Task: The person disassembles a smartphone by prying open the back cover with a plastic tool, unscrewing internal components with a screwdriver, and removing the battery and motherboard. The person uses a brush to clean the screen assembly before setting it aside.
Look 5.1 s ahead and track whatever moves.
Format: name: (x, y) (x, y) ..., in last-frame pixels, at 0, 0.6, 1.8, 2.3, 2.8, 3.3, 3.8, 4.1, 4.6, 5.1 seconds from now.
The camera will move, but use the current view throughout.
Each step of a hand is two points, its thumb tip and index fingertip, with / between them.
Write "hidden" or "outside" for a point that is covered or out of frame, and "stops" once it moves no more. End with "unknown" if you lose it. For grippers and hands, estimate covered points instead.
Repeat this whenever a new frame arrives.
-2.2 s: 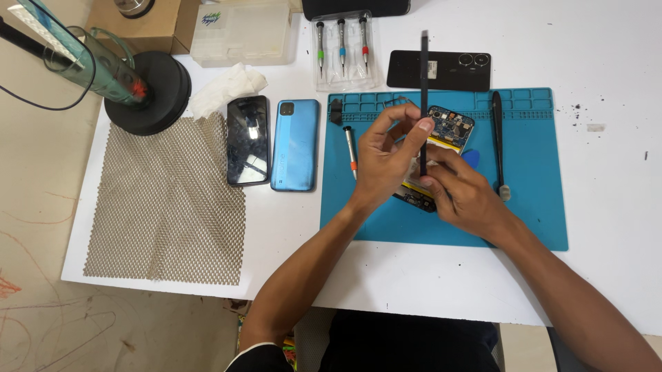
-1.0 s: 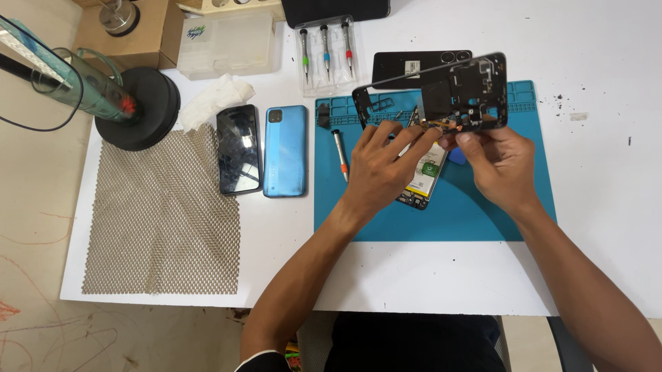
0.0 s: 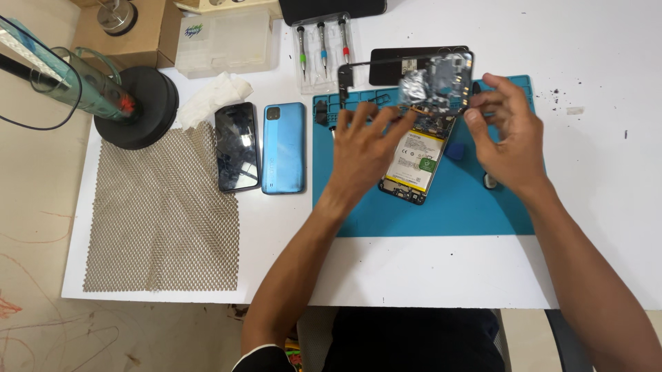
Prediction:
black phone midframe: (408, 87) (412, 51) (424, 59) stops
silver screwdriver with yellow band: hidden (375, 136) (375, 136) (375, 136) (375, 136) (375, 136) (376, 132) (381, 129) (427, 112) (493, 128)
left hand: (394, 128)/(411, 113) (402, 78)/(418, 70) (419, 70)/(424, 71) (434, 79)/(425, 77) (432, 74)/(422, 71) (433, 78)/(422, 74) (379, 149)/(365, 137) (372, 136)/(370, 140) (424, 116)/(423, 116) (427, 165)/(390, 136)
right hand: (468, 114)/(483, 79) (426, 179)/(454, 105) (429, 194)/(442, 111) (437, 152)/(456, 99) (453, 128)/(469, 97) (457, 131)/(466, 108) (452, 134)/(456, 117) (452, 133)/(456, 116) (458, 125)/(461, 93) (462, 115)/(467, 110)

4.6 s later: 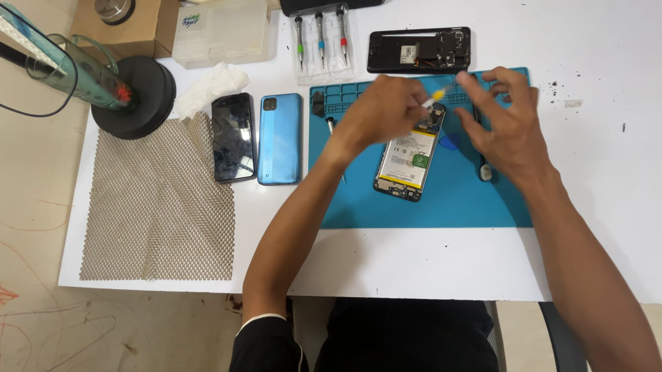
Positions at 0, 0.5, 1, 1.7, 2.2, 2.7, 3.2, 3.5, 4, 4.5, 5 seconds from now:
opened phone with exposed battery: (410, 151) (413, 151) (429, 131) (420, 136) stops
silver screwdriver with yellow band: (427, 103) (495, 121) (484, 129) (461, 137) (453, 148) (446, 149) (443, 148) (441, 147) (447, 145) stops
left hand: (423, 108)/(423, 108) (426, 158)/(389, 128) (428, 129)/(419, 107) (428, 133)/(409, 90) (427, 136)/(412, 93) (427, 139)/(409, 90) (426, 138)/(410, 89) (425, 134)/(409, 90) (429, 139)/(411, 91) (429, 139)/(409, 89) (429, 138)/(413, 94)
right hand: (458, 117)/(462, 84) (462, 107)/(468, 102) (452, 114)/(471, 113) (423, 123)/(446, 120) (417, 133)/(438, 129) (415, 131)/(437, 134) (415, 128)/(437, 132) (413, 131)/(431, 130) (418, 126)/(438, 129) (418, 128)/(439, 132) (420, 126)/(440, 127)

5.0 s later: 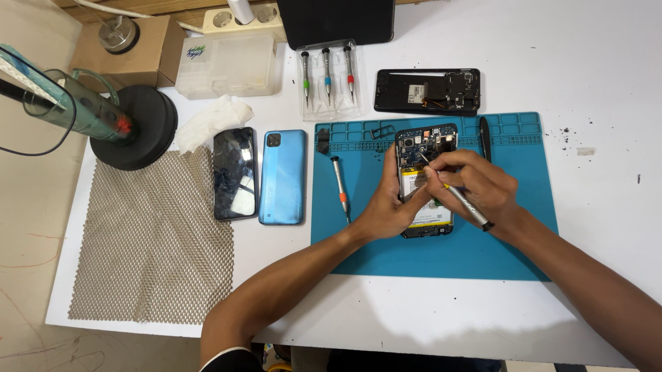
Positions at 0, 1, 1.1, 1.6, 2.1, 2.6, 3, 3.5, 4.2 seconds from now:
silver screwdriver with yellow band: (458, 195) (482, 170) (481, 170) (471, 177) (480, 153) (479, 142) (482, 129) stops
right hand: (425, 176)/(446, 179) (447, 164)/(468, 164) (447, 164)/(468, 164) (438, 169)/(457, 170) (450, 154)/(463, 152) (456, 143)/(467, 142) (463, 133)/(485, 122) (462, 134)/(484, 124) (460, 134)/(473, 126)

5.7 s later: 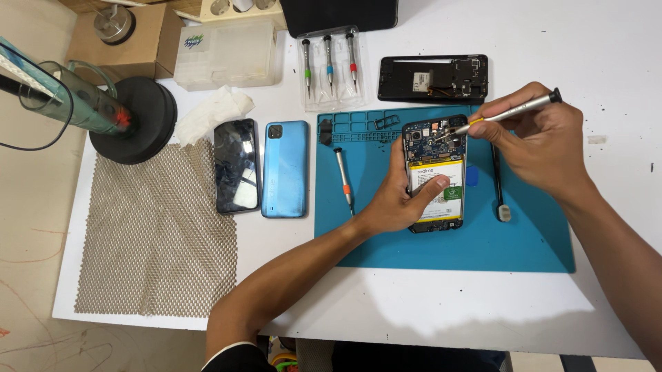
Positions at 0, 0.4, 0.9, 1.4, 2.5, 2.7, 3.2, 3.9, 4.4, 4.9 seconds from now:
silver screwdriver with yellow band: (498, 117) (497, 119) (486, 138) (488, 116) (492, 118) (493, 118) (488, 125) (487, 116) (489, 116) (493, 120)
right hand: (476, 125)/(487, 116) (476, 126)/(487, 118) (456, 145)/(477, 134) (472, 120)/(479, 118) (475, 119)/(485, 115) (476, 118)/(487, 114) (466, 128)/(482, 122) (475, 118)/(477, 119) (475, 117)/(481, 118) (474, 123)/(487, 117)

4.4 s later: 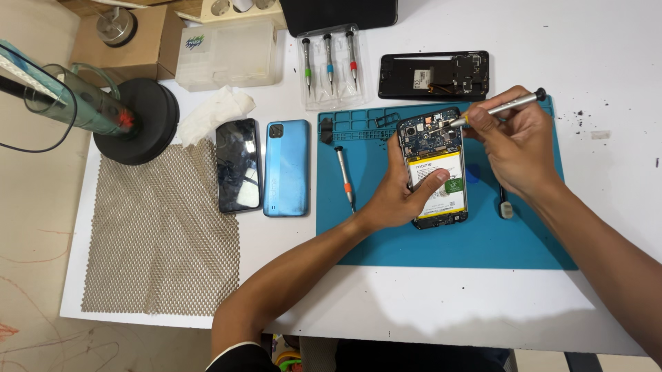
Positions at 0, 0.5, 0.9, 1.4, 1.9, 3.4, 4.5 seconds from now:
silver screwdriver with yellow band: (488, 112) (492, 115) (494, 113) (496, 117) (497, 111) (494, 111) (534, 102)
right hand: (475, 113)/(480, 113) (474, 118)/(486, 113) (478, 118)/(491, 113) (478, 124)/(491, 115) (478, 116)/(487, 112) (475, 117)/(484, 113) (509, 103)/(514, 104)

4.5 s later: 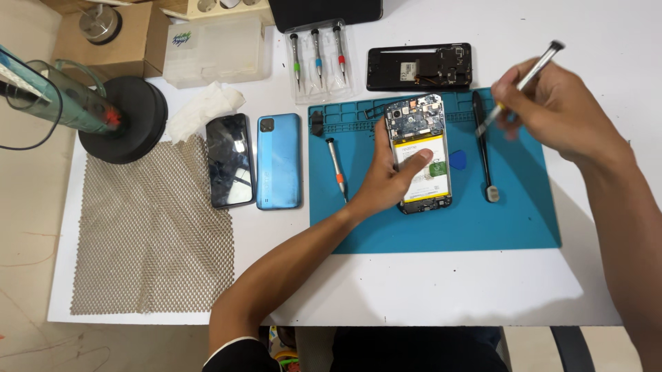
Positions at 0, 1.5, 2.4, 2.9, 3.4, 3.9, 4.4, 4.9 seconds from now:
opened phone with exposed battery: (420, 154) (425, 159) (428, 159) (430, 160) (432, 161) stops
black long-handled brush: (483, 146) (519, 115) (492, 125) (485, 129) (503, 119) (502, 123) (500, 128) (536, 110)
left hand: (427, 154)/(404, 113) (433, 160)/(410, 114) (437, 164)/(415, 116) (438, 165)/(417, 117) stops
right hand: (493, 91)/(498, 92) (514, 113)/(524, 110) (491, 123)/(498, 121) (485, 129)/(491, 122) (497, 122)/(509, 116) (497, 125)/(509, 123) (499, 125)/(510, 123) (523, 107)/(533, 111)

